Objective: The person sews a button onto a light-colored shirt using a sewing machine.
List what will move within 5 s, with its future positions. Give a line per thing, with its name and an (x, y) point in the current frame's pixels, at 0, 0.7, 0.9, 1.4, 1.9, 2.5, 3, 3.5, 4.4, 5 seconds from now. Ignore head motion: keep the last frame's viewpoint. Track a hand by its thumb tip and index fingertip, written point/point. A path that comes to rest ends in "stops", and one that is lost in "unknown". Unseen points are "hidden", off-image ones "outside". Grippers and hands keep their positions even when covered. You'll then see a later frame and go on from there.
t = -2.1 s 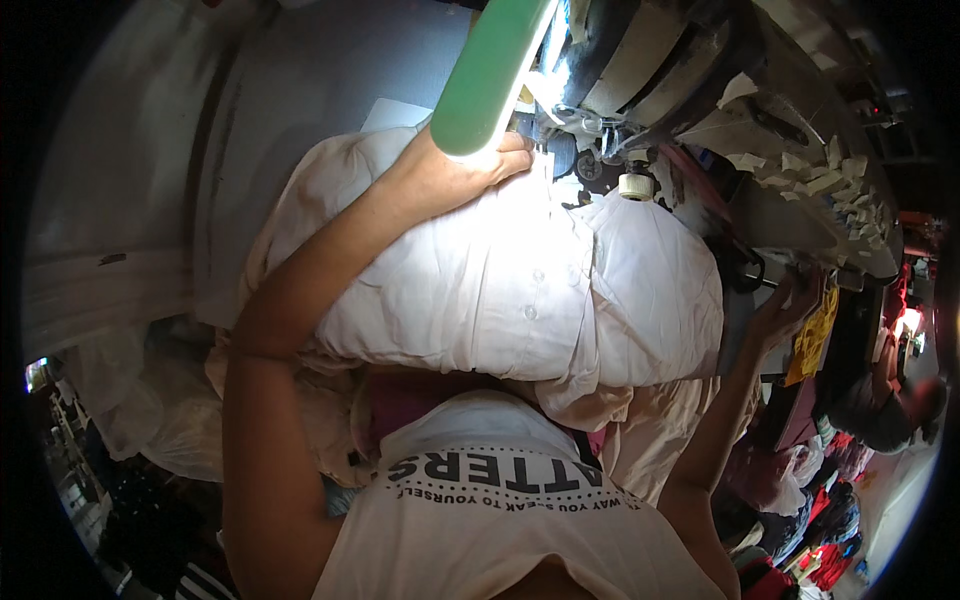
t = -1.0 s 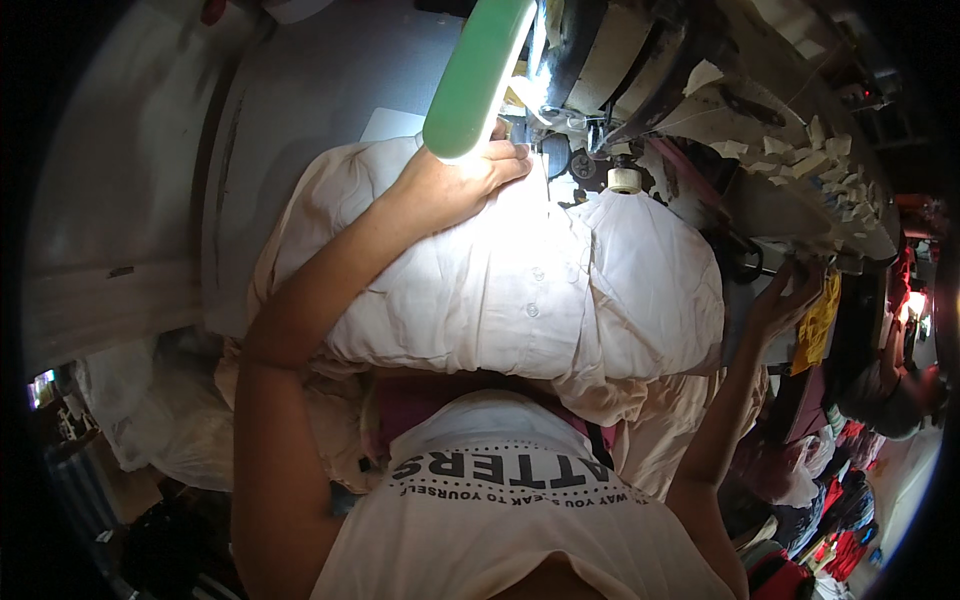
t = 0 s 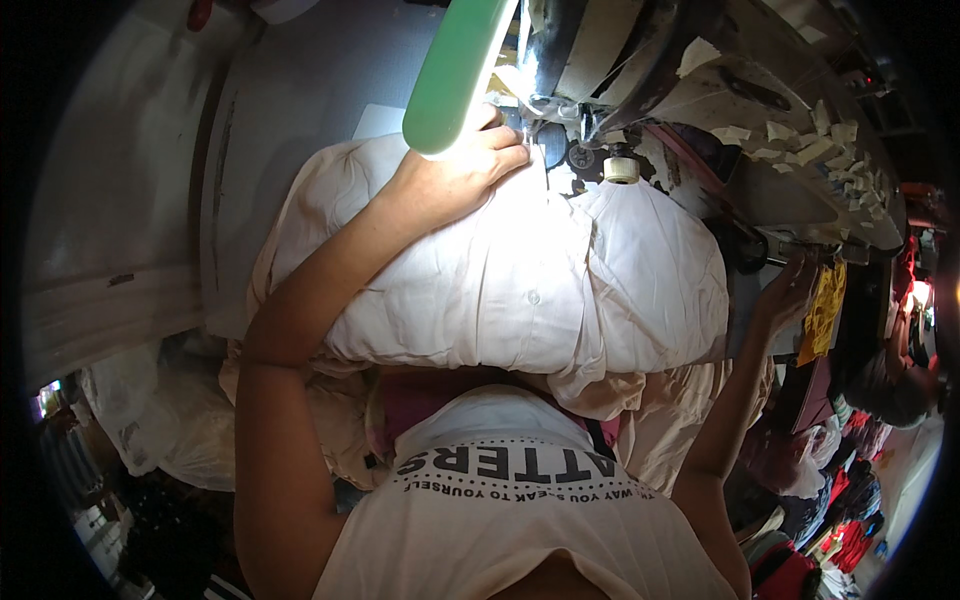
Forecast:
light-colored button shirt: (502, 274) (503, 274) (502, 274) (504, 279) (501, 280) (504, 294) (498, 311) (513, 305) (512, 297) (499, 311)
left hand: (509, 163)/(521, 155) (501, 175)/(525, 164) (499, 174)/(520, 163) (521, 160)/(491, 149) (521, 194)/(496, 180) (522, 252)/(523, 225) (513, 235)/(524, 192) (514, 243)/(531, 210) (529, 224)/(558, 184) (531, 230)/(567, 175)
right hand: (798, 253)/(805, 248) (796, 251)/(801, 247) (800, 250)/(824, 250) (877, 211)/(885, 212) (880, 212)/(884, 212) (884, 247)/(888, 242) (559, 235)/(558, 220) (595, 215)/(597, 194) (708, 226)/(721, 212) (560, 221)/(583, 203)

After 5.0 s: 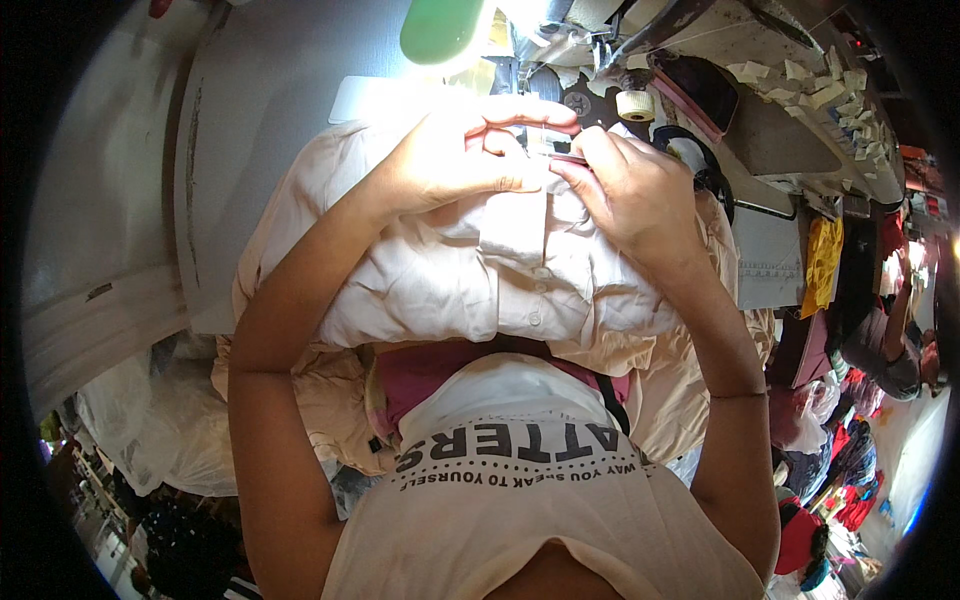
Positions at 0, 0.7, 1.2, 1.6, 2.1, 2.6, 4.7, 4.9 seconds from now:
light-colored button shirt: (502, 270) (501, 263) (505, 253) (505, 254) (504, 257) (507, 263) (499, 256) (499, 250)
red and black thread snips: (571, 156) (597, 149) (590, 127) (593, 119) (594, 115) hidden hidden hidden
left hand: (531, 180)/(565, 121) (534, 171)/(552, 106) (516, 125)/(530, 84) (456, 79)/(460, 61) (530, 154)/(539, 120) (540, 159)/(561, 110) (523, 168)/(507, 139) (519, 148)/(490, 134)
right hand: (559, 170)/(583, 151) (564, 153)/(586, 144) (543, 137)/(550, 132) (549, 126)/(548, 125) (586, 108)/(568, 120) (563, 128)/(560, 152) (564, 153)/(568, 137) (547, 151)/(558, 143)

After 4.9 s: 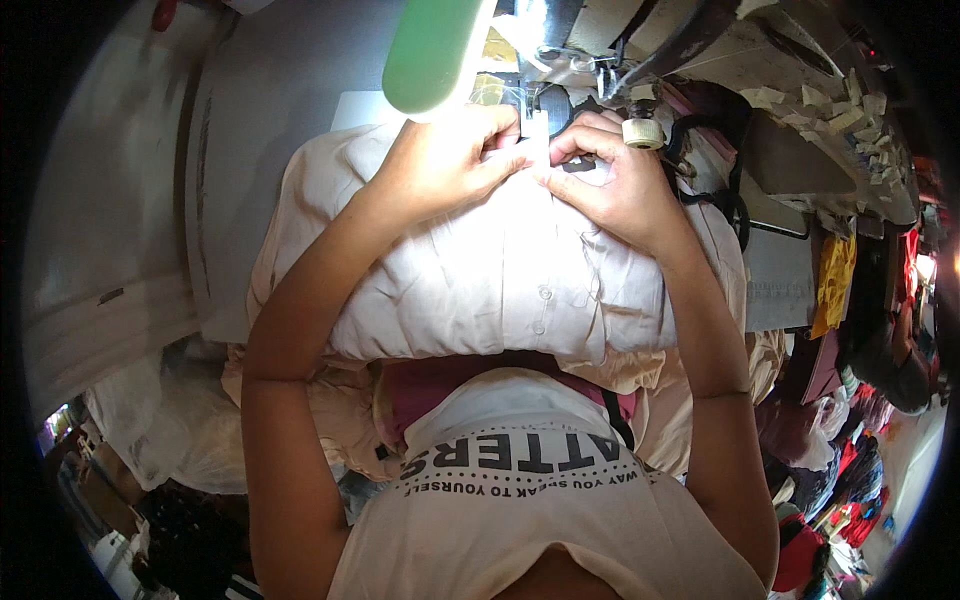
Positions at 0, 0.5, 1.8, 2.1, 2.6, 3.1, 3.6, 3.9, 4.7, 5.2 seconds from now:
light-colored button shirt: (507, 267) (502, 250) (499, 246) (502, 246) (504, 246) (502, 247) (536, 282) stops
left hand: (526, 166)/(497, 152) (506, 142)/(514, 127) (493, 124)/(512, 110) (493, 125)/(513, 110) (494, 124)/(512, 109) (529, 114)/(510, 91) (519, 136)/(514, 133) (514, 119)/(505, 119) (542, 85)/(523, 68) (521, 127)/(513, 127)
right hand: (555, 171)/(566, 161) (542, 143)/(551, 140) (538, 131)/(544, 125) (540, 133)/(545, 128) (542, 128)/(546, 127) (538, 129)/(547, 124) (522, 109)/(521, 116) (530, 105)/(522, 109) (557, 165)/(556, 163) (575, 151)/(572, 148)

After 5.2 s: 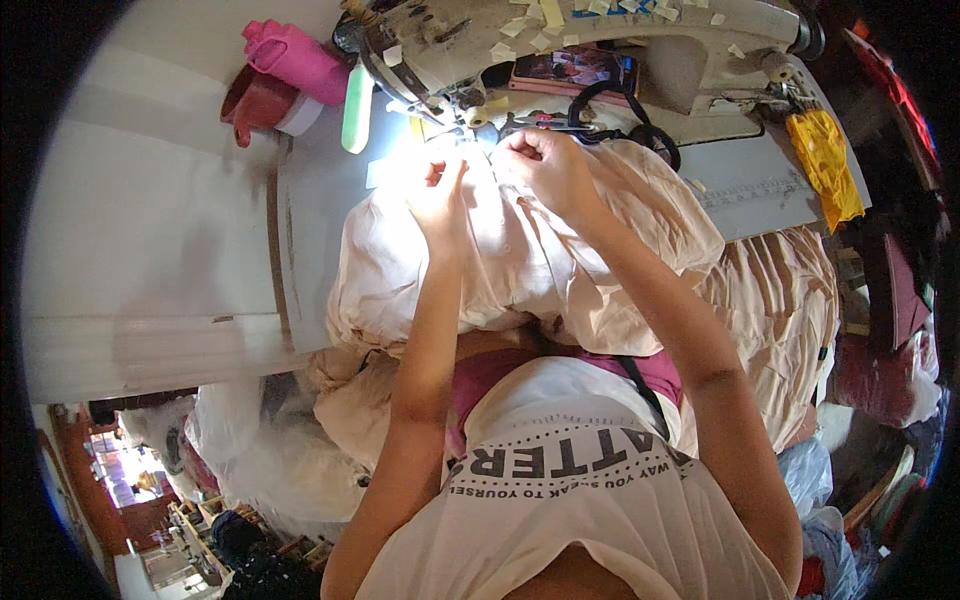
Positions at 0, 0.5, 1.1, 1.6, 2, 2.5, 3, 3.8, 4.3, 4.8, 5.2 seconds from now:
left hand: (455, 157)/(453, 160) (442, 176)/(431, 176) (418, 155)/(421, 148) (388, 167)/(410, 152) (401, 173)/(426, 155) (367, 175)/(368, 191) (392, 233)/(393, 241) (472, 241)/(471, 205) (462, 317)/(459, 316) (430, 191)/(423, 183) (474, 162)/(472, 155)
right hand: (496, 157)/(499, 158) (455, 128)/(467, 130) (453, 185)/(437, 173) (417, 205)/(408, 201) (473, 384)/(463, 375) (505, 110)/(493, 101) (534, 183)/(514, 174) (532, 294)/(516, 289) (592, 230)/(588, 227) (585, 130)/(578, 104) (549, 132)/(535, 114)

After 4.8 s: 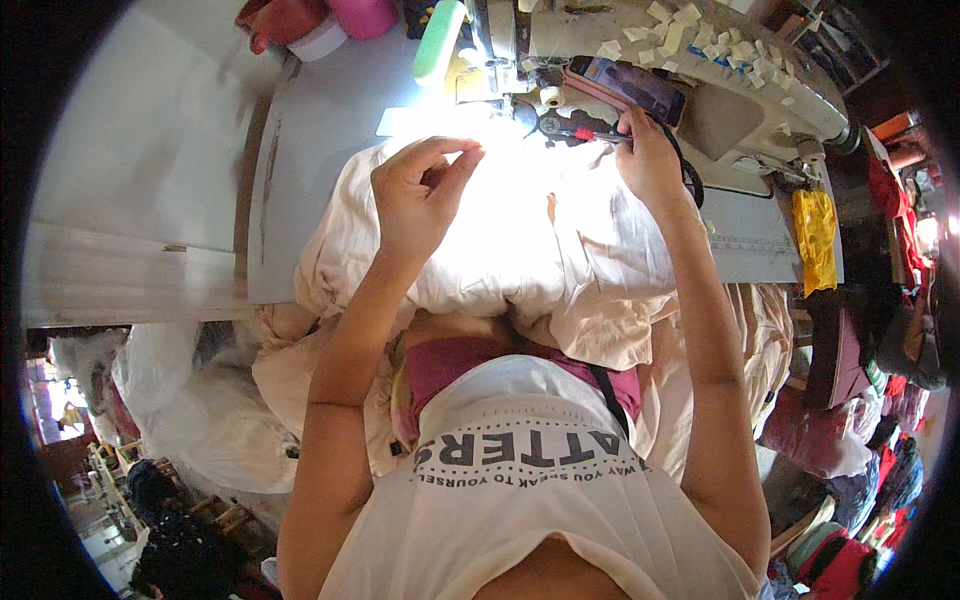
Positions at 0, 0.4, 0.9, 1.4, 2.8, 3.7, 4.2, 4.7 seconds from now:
sewing machine handwheel: (849, 138) (849, 138) (849, 138) (849, 138) hidden hidden hidden (860, 114)
left hand: (479, 153)/(474, 142) (517, 138)/(515, 131) (522, 139)/(522, 130) (535, 146)/(535, 139) (496, 120)/(494, 117) (491, 112)/(488, 111) (485, 107)/(483, 107) (492, 112)/(489, 110)
right hand: (621, 144)/(623, 118) (592, 135)/(586, 114) (571, 147)/(575, 130) (545, 139)/(550, 140) (569, 121)/(581, 115) unknown

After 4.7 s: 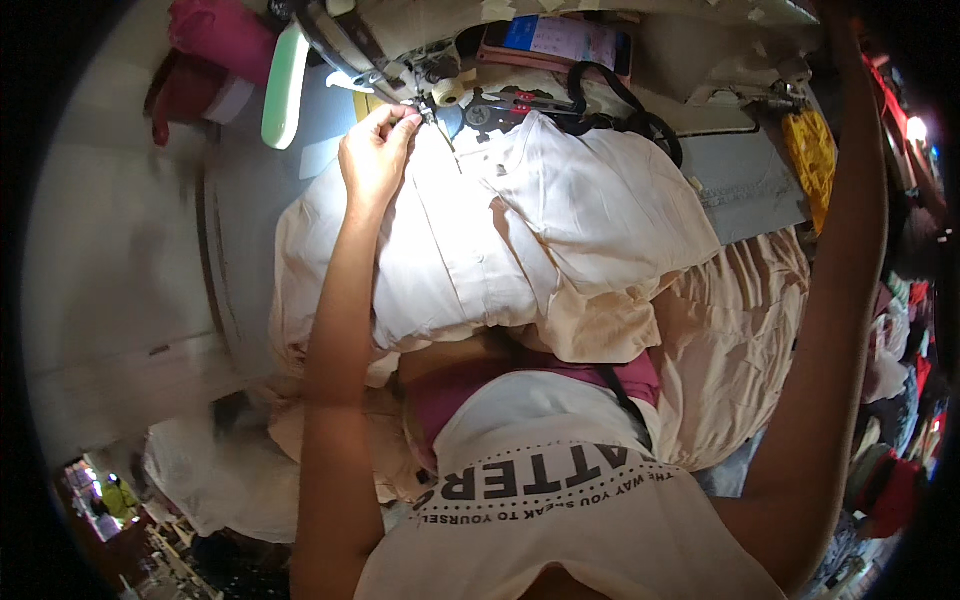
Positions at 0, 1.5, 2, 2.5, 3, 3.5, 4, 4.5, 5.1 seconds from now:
sewing machine handwheel: (834, 18) (836, 57) (821, 49) stops

